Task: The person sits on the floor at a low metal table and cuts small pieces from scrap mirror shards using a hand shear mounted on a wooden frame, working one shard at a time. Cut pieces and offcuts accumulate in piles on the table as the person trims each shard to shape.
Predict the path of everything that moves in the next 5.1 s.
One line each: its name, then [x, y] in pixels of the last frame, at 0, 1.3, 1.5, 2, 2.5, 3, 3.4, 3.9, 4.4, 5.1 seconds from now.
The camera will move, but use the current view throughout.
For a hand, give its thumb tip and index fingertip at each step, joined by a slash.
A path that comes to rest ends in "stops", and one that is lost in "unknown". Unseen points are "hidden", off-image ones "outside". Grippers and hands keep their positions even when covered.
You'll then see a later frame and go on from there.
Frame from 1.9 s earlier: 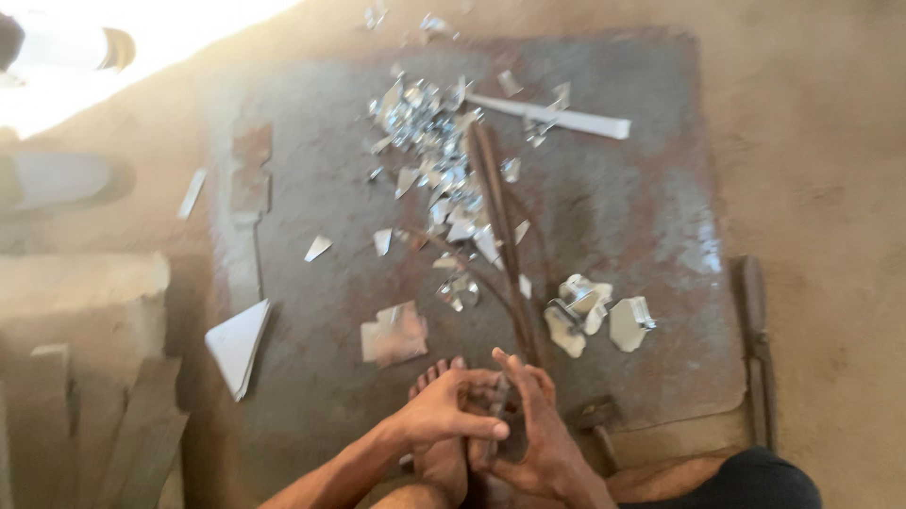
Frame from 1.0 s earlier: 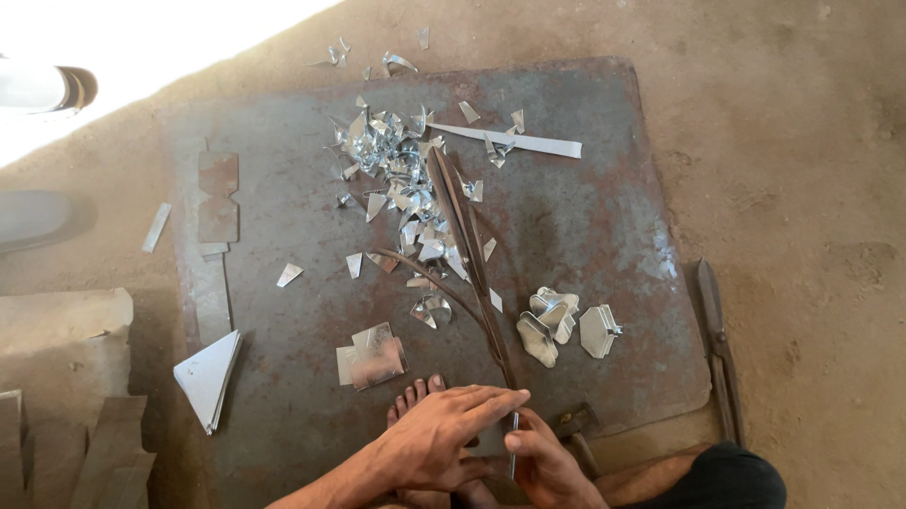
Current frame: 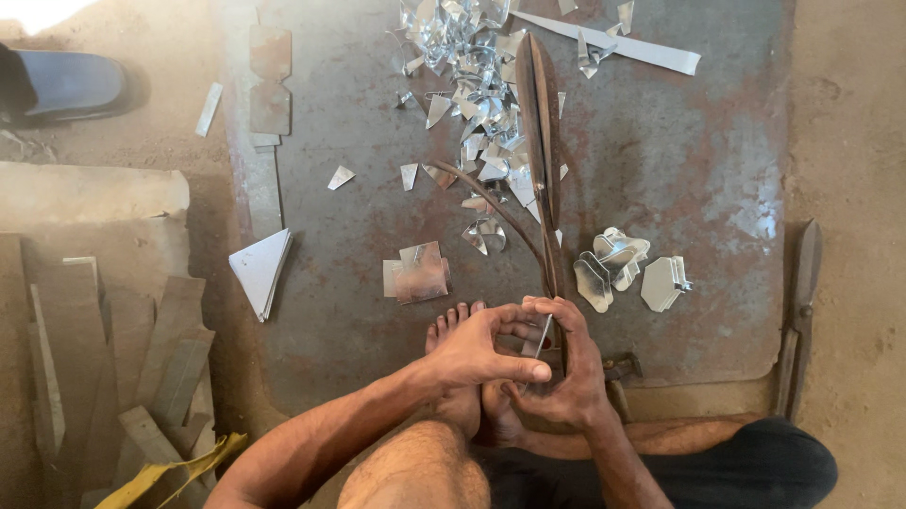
large rusty metal shears: [548, 201] [560, 225] [561, 227] [562, 220] [567, 213] [559, 211] [556, 218] [561, 225] [548, 199] [548, 199]
small stack of shiny metal plates: [539, 342] [522, 145] [526, 151] [529, 151] [534, 155] [531, 165] [527, 165] [529, 164] [515, 283] [546, 327]
left hand: [539, 375]/[536, 317] [508, 185]/[498, 120] [520, 193]/[503, 132] [524, 193]/[505, 135] [531, 188]/[508, 132] [544, 195]/[507, 144] [545, 203]/[505, 146] [548, 198]/[508, 147] [536, 326]/[542, 272] [521, 307]/[536, 300]
right hand: [505, 383]/[539, 305] [552, 439]/[559, 432] [553, 442]/[557, 428] [560, 417]/[558, 398] [557, 367]/[574, 338] [547, 382]/[562, 359] [547, 384]/[577, 352] [547, 389]/[565, 372] [513, 387]/[575, 313] [530, 383]/[548, 279]

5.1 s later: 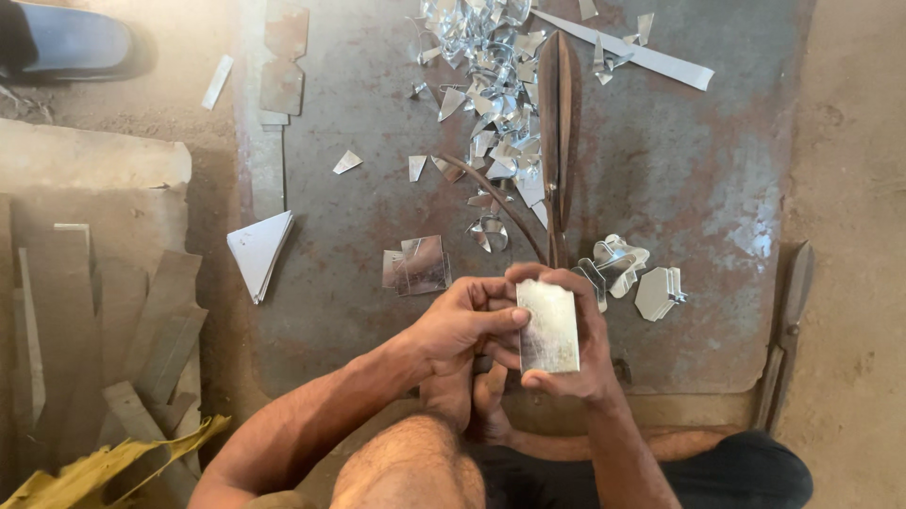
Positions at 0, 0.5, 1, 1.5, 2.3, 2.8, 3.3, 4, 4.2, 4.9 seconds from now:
large rusty metal shears: [556, 198] [561, 228] [566, 223] [568, 216] [556, 194] [556, 194] [556, 194] [556, 194] [556, 194] [562, 213]
small stack of shiny metal plates: [548, 327] [508, 132] [520, 143] [526, 146] [522, 198] [507, 314] [497, 297] [540, 261] [546, 267] [534, 116]
left hand: [523, 306]/[538, 300] [487, 132]/[490, 134] [505, 144]/[505, 147] [507, 152]/[508, 145] [503, 209]/[507, 192] [509, 332]/[481, 261] [521, 307]/[499, 245] [541, 287]/[513, 215] [528, 271]/[534, 246] [520, 126]/[522, 100]
right hand: [530, 381]/[554, 280] [540, 427]/[555, 395] [555, 423]/[555, 405] [549, 389]/[564, 354] [546, 370]/[588, 330] [513, 345]/[517, 333] [498, 337]/[526, 291] [539, 287]/[543, 296] [550, 288]/[547, 291] [561, 404]/[541, 415]

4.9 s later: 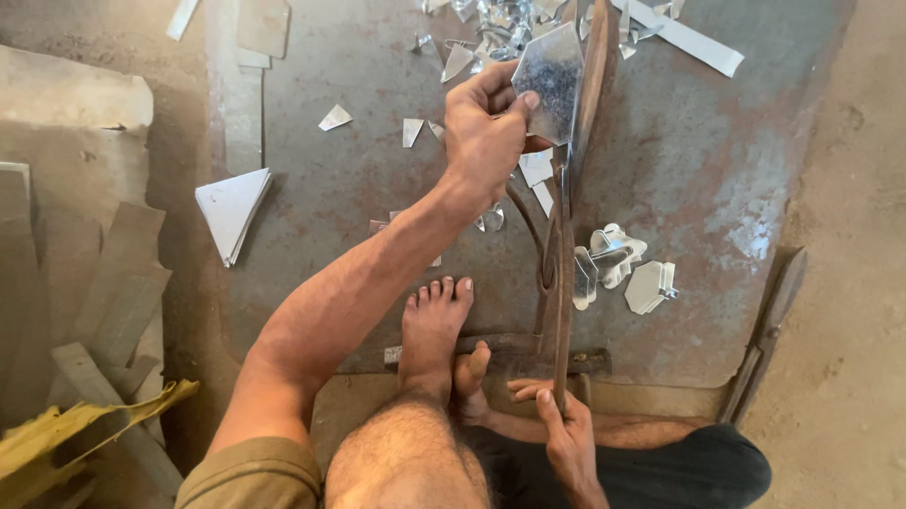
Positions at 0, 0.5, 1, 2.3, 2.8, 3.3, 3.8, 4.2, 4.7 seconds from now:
large rusty metal shears: [566, 195] [569, 193] [573, 189] [566, 195] [561, 176] [561, 176] [563, 185] [566, 198] [569, 196]
small stack of shiny metal plates: [549, 85] [556, 85] [559, 98] [548, 110] [550, 329] [553, 277] outside [575, 107] [577, 108]
left hand: [533, 94]/[539, 65] [538, 95]/[541, 66] [541, 108]/[541, 78] [530, 107]/[531, 81] [502, 341]/[566, 280] [528, 283]/[525, 276] [491, 14]/[501, 15] [558, 109]/[562, 111] [560, 111]/[558, 119]
right hand: [542, 391]/[520, 399] [535, 380]/[542, 349] [526, 352]/[548, 316] [531, 360]/[542, 325] [538, 336]/[558, 315] [564, 287]/[571, 276] [519, 364]/[555, 327] [524, 401]/[517, 392] [525, 383]/[525, 360]

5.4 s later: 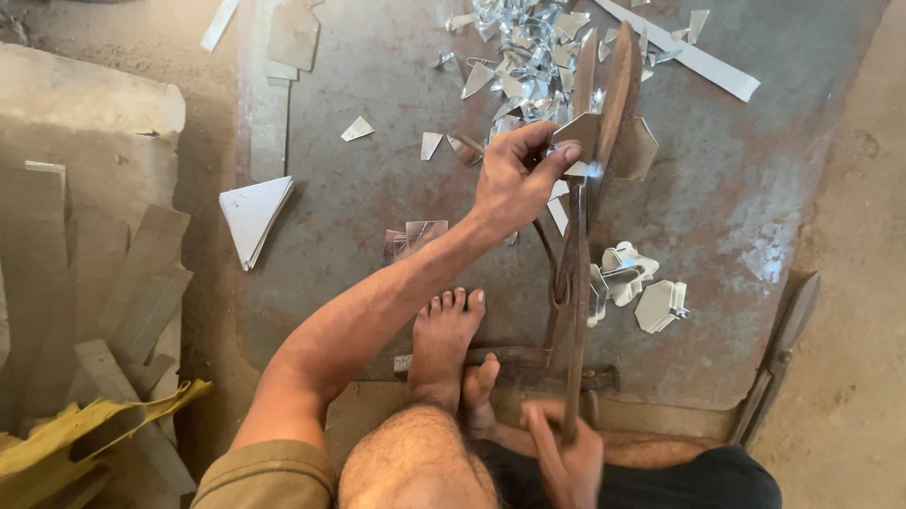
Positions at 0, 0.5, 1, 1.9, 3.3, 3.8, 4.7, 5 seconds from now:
large rusty metal shears: [582, 219] [581, 196] [581, 196] [581, 196] [581, 196] [581, 196] [578, 216] [580, 214]
small stack of shiny metal plates: [587, 144] [540, 135] [543, 324] [545, 364] [544, 317] [539, 325] [574, 119] [576, 122]
left hand: [572, 149]/[573, 146] [499, 156]/[500, 165] [504, 314]/[508, 309] [526, 355]/[575, 340] [518, 346]/[542, 261] [524, 316]/[546, 291] [566, 110]/[576, 84] [570, 113]/[579, 88]
right hand: [536, 411]/[533, 406] [556, 402]/[615, 373] [546, 332]/[535, 328] [525, 349]/[526, 359] [558, 332]/[562, 324] [531, 335]/[564, 298] [527, 418]/[518, 403] [534, 413]/[524, 395]

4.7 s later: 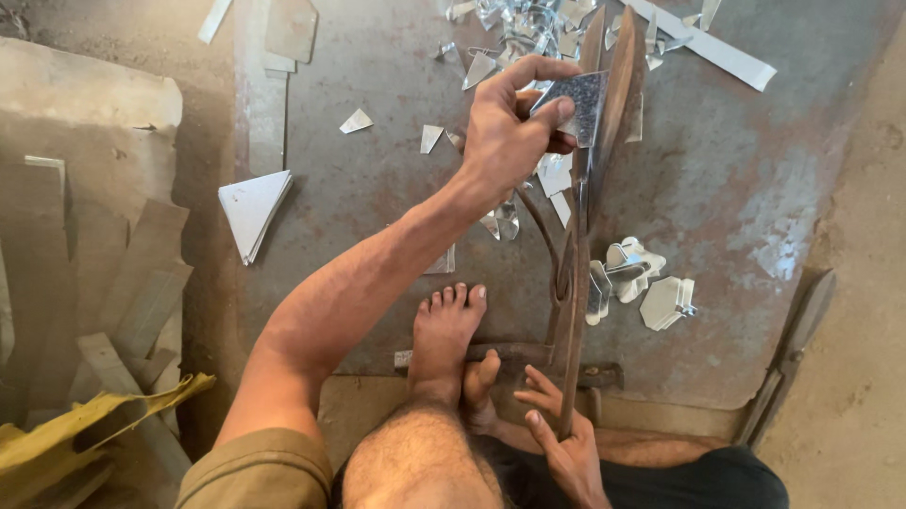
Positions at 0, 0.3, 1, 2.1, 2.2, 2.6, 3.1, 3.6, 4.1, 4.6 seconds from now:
small stack of shiny metal plates: [578, 109] [578, 112] [586, 116] [588, 117] [591, 123] [593, 128] [588, 134] [580, 141] [574, 159] [571, 179]
left hand: [569, 99]/[579, 72] [573, 103]/[582, 76] [575, 109]/[586, 83] [611, 67]/[602, 101] [611, 68]/[588, 109] [609, 94]/[583, 115] [578, 105]/[585, 140] [557, 128]/[591, 137] [551, 147]/[576, 172] [547, 165]/[567, 195]
right hand: [528, 414]/[520, 399] [536, 409]/[526, 391] [540, 386]/[531, 366] [548, 375]/[536, 358] [546, 381]/[534, 362] [536, 394]/[528, 390] [575, 392]/[570, 351] [540, 356]/[566, 322] [540, 365]/[536, 365] [532, 342]/[549, 333]

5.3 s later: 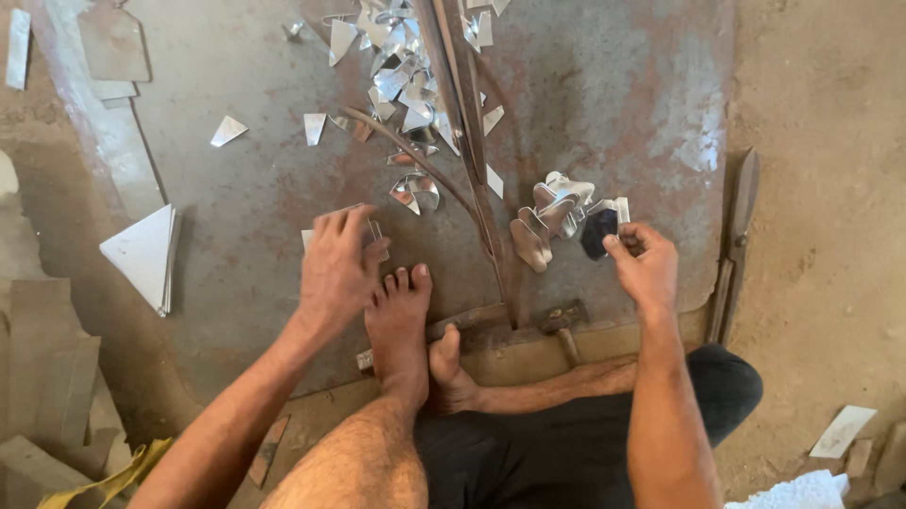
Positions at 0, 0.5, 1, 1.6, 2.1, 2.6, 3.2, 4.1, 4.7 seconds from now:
large rusty metal shears: [471, 148] [471, 148] [471, 148] [471, 148] [471, 148] [471, 148] [485, 134] [499, 147] [511, 141]
small stack of shiny rectangular metal plates: [365, 240] [356, 236] [393, 261] [449, 300] [458, 312] [477, 294] [377, 34] [446, 77] [451, 81]
left hand: [389, 248]/[375, 206] [346, 261]/[343, 200] [387, 290]/[394, 271] [458, 293]/[460, 254] [466, 334]/[484, 280] [478, 336]/[490, 261] [401, 98]/[348, 18] [461, 126]/[412, 62] [457, 127]/[415, 66]
right hand: [598, 234]/[608, 224] [590, 269]/[602, 261] [484, 326]/[494, 295] [443, 352]/[467, 272] [444, 359]/[460, 262] [443, 344]/[473, 262] [480, 335]/[524, 274] [517, 377]/[509, 370] [509, 317]/[522, 285]

